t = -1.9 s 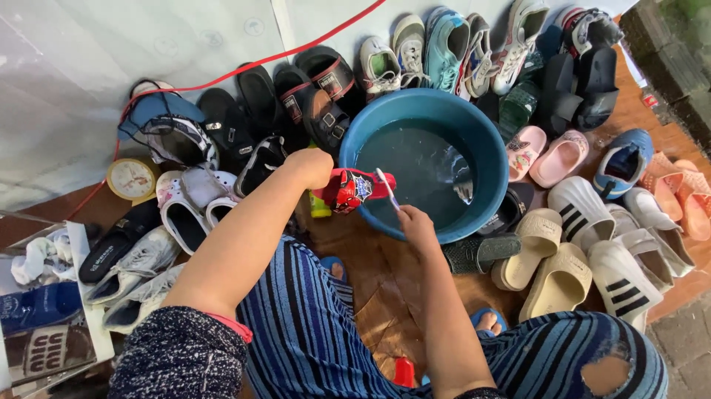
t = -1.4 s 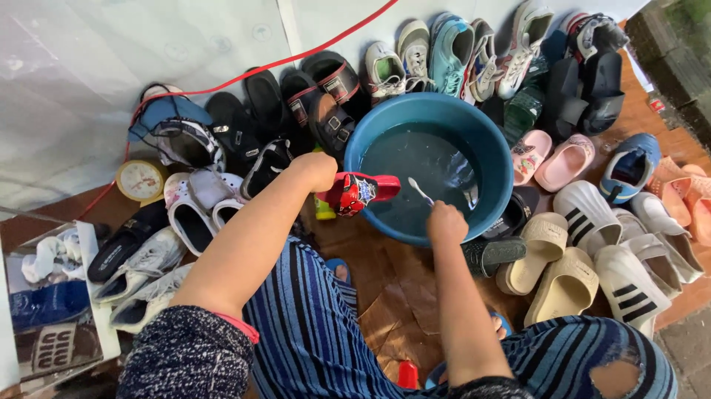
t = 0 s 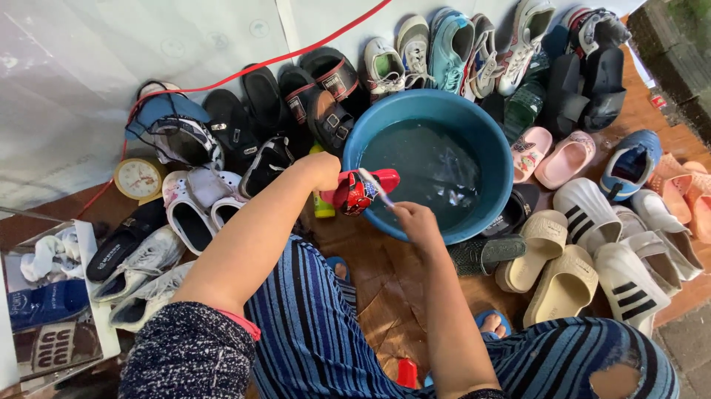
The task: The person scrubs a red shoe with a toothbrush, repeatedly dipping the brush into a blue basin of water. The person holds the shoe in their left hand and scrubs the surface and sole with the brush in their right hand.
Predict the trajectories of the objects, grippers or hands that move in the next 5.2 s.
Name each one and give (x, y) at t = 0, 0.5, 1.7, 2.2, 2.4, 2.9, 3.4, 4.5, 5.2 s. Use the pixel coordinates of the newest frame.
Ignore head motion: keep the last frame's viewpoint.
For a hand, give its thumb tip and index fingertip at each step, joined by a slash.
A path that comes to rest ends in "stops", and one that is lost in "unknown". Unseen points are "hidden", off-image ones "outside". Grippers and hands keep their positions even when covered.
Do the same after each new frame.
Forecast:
small red slide sandal: (360, 190) (360, 188) (373, 192) (379, 207) (376, 193) (361, 190) (358, 186) stops
white and purple toothbrush: (380, 191) (428, 194) (423, 188) (439, 189) (423, 194) (417, 194) (383, 187) (388, 186) (392, 193)
left hand: (328, 183)/(322, 190) (327, 183)/(321, 190) (362, 174)/(352, 179) (362, 191)/(353, 194) (360, 172)/(352, 180) (330, 174)/(326, 188) (329, 172)/(325, 181) (326, 176)/(321, 188) (326, 173)/(321, 185)
right hand: (396, 210)/(393, 208) (437, 213)/(441, 209) (435, 209)/(429, 207) (445, 213)/(443, 210) (433, 214)/(434, 211) (428, 215)/(429, 211) (400, 212)/(393, 196) (404, 211)/(398, 196) (405, 215)/(399, 202)

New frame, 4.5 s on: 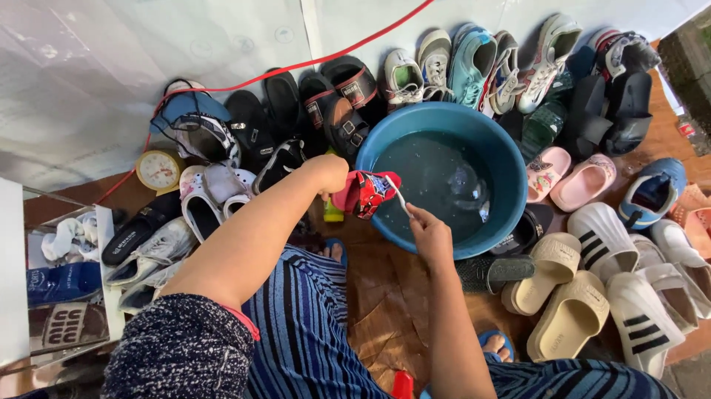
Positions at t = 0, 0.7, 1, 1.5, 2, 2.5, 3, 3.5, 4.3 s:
white and purple toothbrush: (399, 196) (403, 204) (422, 222) (385, 198) (418, 201) (414, 193) (395, 197) (387, 195) (392, 198)
right hand: (414, 224)/(409, 208) (414, 228)/(410, 213) (433, 233)/(431, 230) (401, 222)/(395, 208) (429, 223)/(425, 213) (427, 219)/(424, 206) (407, 221)/(402, 206) stops

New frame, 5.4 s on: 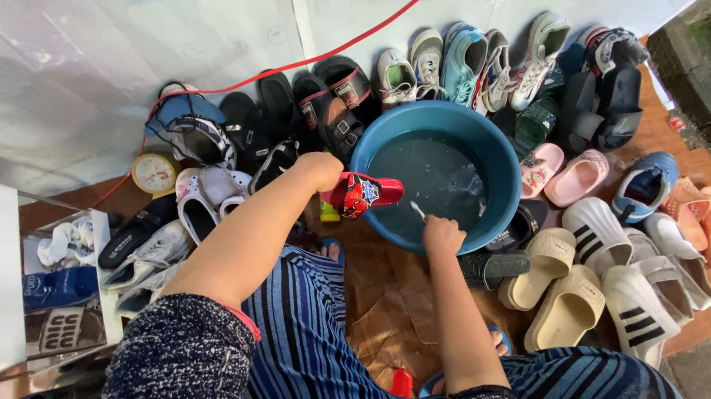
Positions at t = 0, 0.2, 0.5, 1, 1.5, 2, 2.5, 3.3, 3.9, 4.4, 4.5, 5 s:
small red slide sandal: (362, 194) (362, 194) (361, 193) (360, 195) (363, 193) (363, 191) (362, 189) (356, 180) (358, 182) (359, 179) (359, 176) (361, 173)
white and purple toothbrush: (420, 212) (416, 216) (382, 188) (377, 192) (423, 212) (390, 191) (391, 191) (384, 189) (387, 190) (388, 198) (387, 195) (383, 191)
left hand: (325, 176)/(326, 185) (325, 177)/(324, 187) (331, 177)/(330, 187) (331, 178)/(330, 186) (331, 179)/(327, 188) (334, 180)/(327, 193) (336, 179)/(329, 190) (333, 166)/(330, 152) (340, 173)/(330, 187) (334, 177)/(336, 174) (332, 170)/(339, 162) (339, 184)/(342, 164)
right hand: (429, 223)/(428, 222) (430, 231)/(423, 226) (398, 216)/(393, 202) (392, 217)/(386, 204) (434, 226)/(430, 224) (404, 217)/(399, 204) (404, 216)/(400, 204) (394, 219)/(392, 202) (394, 222)/(393, 205) (393, 225)/(392, 212) (393, 224)/(392, 210) (389, 223)/(388, 207)

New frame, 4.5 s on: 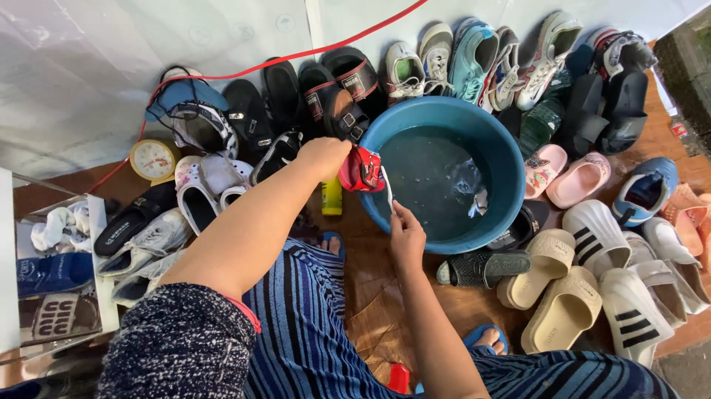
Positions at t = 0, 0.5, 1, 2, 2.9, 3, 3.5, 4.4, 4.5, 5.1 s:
white and purple toothbrush: (389, 190) (385, 185) (399, 191) (390, 185) (378, 182) (385, 187) (369, 181) (384, 190) (395, 192) (386, 191)
left hand: (334, 163)/(341, 154) (341, 178)/(344, 157) (344, 182)/(339, 163) (342, 174)/(330, 167) (342, 179)/(326, 173) (341, 178)/(325, 171) (350, 188)/(341, 173) (343, 183)/(329, 175) (344, 181)/(331, 174) (341, 178)/(329, 171)
right hand: (394, 218)/(393, 204) (390, 217)/(389, 201) (406, 216)/(404, 202) (401, 215)/(399, 199) (398, 209)/(388, 195) (404, 211)/(394, 198) (391, 205)/(379, 193) (398, 217)/(396, 201) (405, 220)/(404, 203) (395, 220)/(393, 203)

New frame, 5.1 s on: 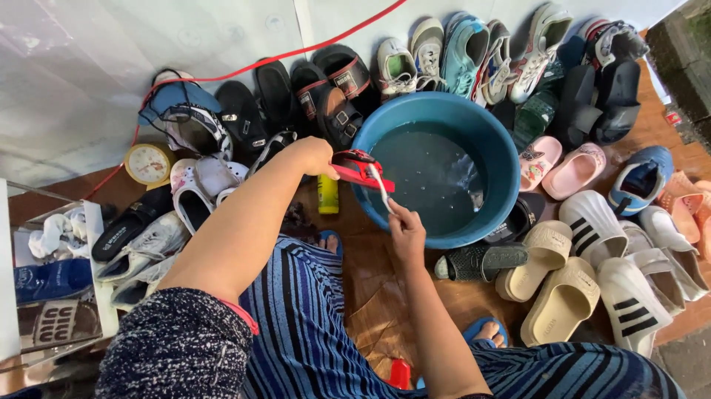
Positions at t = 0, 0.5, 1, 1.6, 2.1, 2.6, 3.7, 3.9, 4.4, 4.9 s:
white and purple toothbrush: (382, 190) (381, 185) (389, 187) (383, 190) (381, 195) (370, 200) (375, 196) (373, 189) (386, 200) (408, 191)
left hand: (337, 178)/(326, 171) (338, 175)/(325, 170) (337, 177)/(325, 169) (333, 179)/(322, 172) (341, 179)/(325, 171) (330, 171)/(318, 164) (319, 171)/(310, 163) (324, 170)/(313, 153) (314, 164)/(305, 140) (333, 167)/(329, 167)
right hand: (392, 218)/(390, 202) (391, 216)/(390, 197) (399, 217)/(397, 199) (394, 218)/(391, 199) (395, 219)/(390, 205) (389, 225)/(381, 211) (388, 225)/(385, 210) (384, 218)/(381, 202) (404, 221)/(397, 210) (420, 220)/(416, 205)

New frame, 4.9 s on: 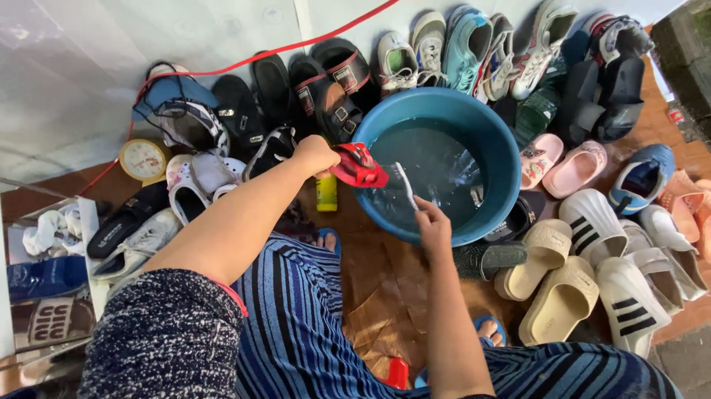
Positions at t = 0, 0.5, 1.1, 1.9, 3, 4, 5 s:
white and purple toothbrush: (408, 187) (398, 192) (390, 189) (376, 185) (396, 190) (421, 198) (395, 186)
left hand: (333, 163)/(328, 163) (325, 162)/(322, 164) (338, 165)/(331, 166) (342, 173)/(326, 160) (339, 183)/(330, 170) (339, 179)/(329, 168) (328, 176)/(320, 171)
right hand: (419, 216)/(416, 201) (408, 218)/(408, 203) (397, 216)/(398, 202) (384, 215)/(384, 199) (402, 217)/(400, 204) (428, 213)/(427, 210) (402, 216)/(400, 201)

